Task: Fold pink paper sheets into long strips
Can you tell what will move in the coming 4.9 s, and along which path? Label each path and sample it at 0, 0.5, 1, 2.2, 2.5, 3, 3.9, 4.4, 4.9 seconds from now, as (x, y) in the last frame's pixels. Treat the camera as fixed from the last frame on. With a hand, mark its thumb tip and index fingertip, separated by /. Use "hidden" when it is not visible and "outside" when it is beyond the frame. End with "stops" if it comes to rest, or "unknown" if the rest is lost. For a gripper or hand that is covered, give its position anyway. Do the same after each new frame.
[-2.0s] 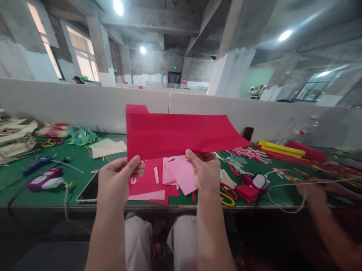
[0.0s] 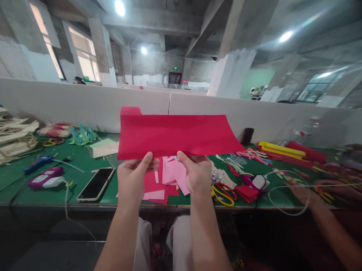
long dark pink paper sheet: (174, 135) (163, 140) (162, 139) (158, 141) (151, 141) (147, 142) (143, 143) (134, 144) (129, 143)
left hand: (153, 153)/(152, 157) (164, 156)/(161, 159) (162, 155)/(158, 158) (168, 156)/(165, 159) (167, 156)/(162, 159) (165, 156)/(159, 160) (164, 157)/(159, 162) (155, 162)/(149, 166) (153, 162)/(147, 165)
right hand: (177, 152)/(182, 150) (170, 155)/(170, 153) (175, 152)/(178, 151) (171, 154)/(173, 154) (179, 151)/(182, 150) (178, 149)/(182, 148) (181, 152)/(186, 148) (193, 162)/(198, 160) (194, 154)/(200, 162)

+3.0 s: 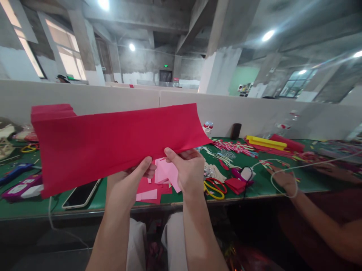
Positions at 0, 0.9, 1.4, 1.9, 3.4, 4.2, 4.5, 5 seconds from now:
long dark pink paper sheet: (131, 142) (127, 143) (117, 145) (112, 145) (108, 146) (128, 142) (139, 164) (143, 187)
left hand: (151, 155)/(146, 160) (150, 156)/(147, 161) (141, 162)/(136, 167) (139, 162)/(133, 166) (150, 161)/(150, 165) (139, 159)/(139, 166) (141, 180)/(143, 185) (147, 216)/(145, 202)
right hand: (164, 148)/(169, 146) (167, 150)/(173, 146) (179, 160)/(185, 157) (180, 152)/(187, 159) (161, 152)/(160, 157) (168, 149)/(166, 159) (159, 165)/(161, 176) (156, 185)/(158, 194)

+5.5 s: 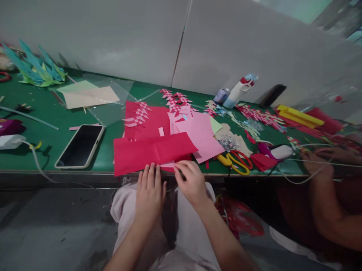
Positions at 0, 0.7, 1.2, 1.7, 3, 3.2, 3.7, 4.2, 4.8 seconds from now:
long dark pink paper sheet: (154, 153) (154, 151) (144, 155) (145, 155) (145, 151) stops
left hand: (163, 181)/(159, 167) (138, 185)/(128, 168) (150, 182)/(151, 167) (153, 183)/(151, 167) (161, 182)/(162, 166) (161, 182)/(162, 166) (161, 180)/(167, 165) (163, 180)/(167, 166) (162, 180)/(171, 166)
right hand: (177, 168)/(173, 165) (162, 175)/(161, 164) (156, 178)/(152, 169) (168, 163)/(173, 164) (172, 162)/(176, 165) stops

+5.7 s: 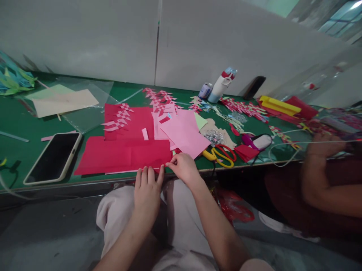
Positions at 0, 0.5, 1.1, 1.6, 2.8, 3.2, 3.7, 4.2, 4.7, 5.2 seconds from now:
left hand: (155, 180)/(161, 166) (154, 180)/(162, 166) (159, 181)/(167, 167) (137, 185)/(140, 169) (89, 193)/(93, 173) (85, 192)/(87, 173) (84, 188)/(85, 174) (125, 186)/(129, 168) (126, 185)/(130, 170) (106, 189)/(106, 170)
right hand: (166, 163)/(170, 164) (175, 175)/(168, 165) (176, 178)/(171, 165) (177, 177)/(170, 166) (177, 177)/(171, 166) (178, 177)/(171, 166) (179, 176)/(171, 165) (176, 178)/(171, 165) (140, 183)/(133, 168) (154, 181)/(146, 167)

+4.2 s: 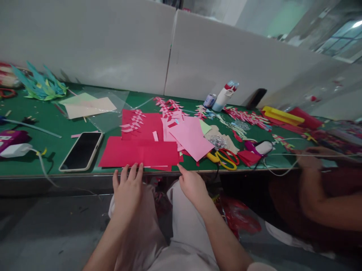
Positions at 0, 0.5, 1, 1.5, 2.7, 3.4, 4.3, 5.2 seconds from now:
long dark pink paper sheet: (140, 154) (141, 153) (142, 153) (142, 153) (142, 155) (148, 148) (185, 191) (174, 194)
left hand: (138, 179)/(142, 165) (139, 179)/(142, 166) (123, 180)/(124, 164) (111, 180)/(112, 165) (102, 178)/(105, 169) unknown
right hand: (183, 175)/(179, 164) (151, 177)/(145, 165) (163, 176)/(156, 164) (183, 174)/(176, 165) (140, 173)/(141, 167) (160, 138)/(154, 140) (173, 171)/(160, 162) (185, 177)/(181, 177)

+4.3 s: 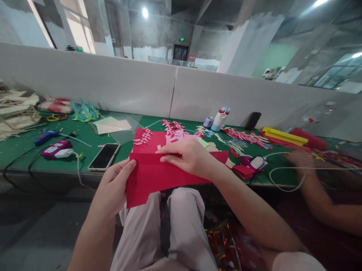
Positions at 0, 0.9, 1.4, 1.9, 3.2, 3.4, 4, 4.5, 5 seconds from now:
long dark pink paper sheet: (170, 172) (165, 177) (161, 180) (158, 177) (170, 179) (168, 177) (169, 176) (161, 173) (164, 180)
left hand: (140, 159)/(141, 158) (128, 163)/(128, 161) (117, 164)/(117, 160) (120, 168)/(127, 167) (148, 168)/(142, 166) (151, 167)/(145, 164) (151, 161)/(145, 162) (146, 163)/(139, 165) (149, 168)/(146, 170)
right hand: (163, 158)/(157, 154) (172, 167)/(171, 168) (187, 163)/(175, 163) (174, 163)/(171, 168) (161, 174)/(162, 176) (157, 172)/(156, 173) (155, 165)/(156, 168) (155, 166)/(153, 168) (155, 171)/(154, 175)

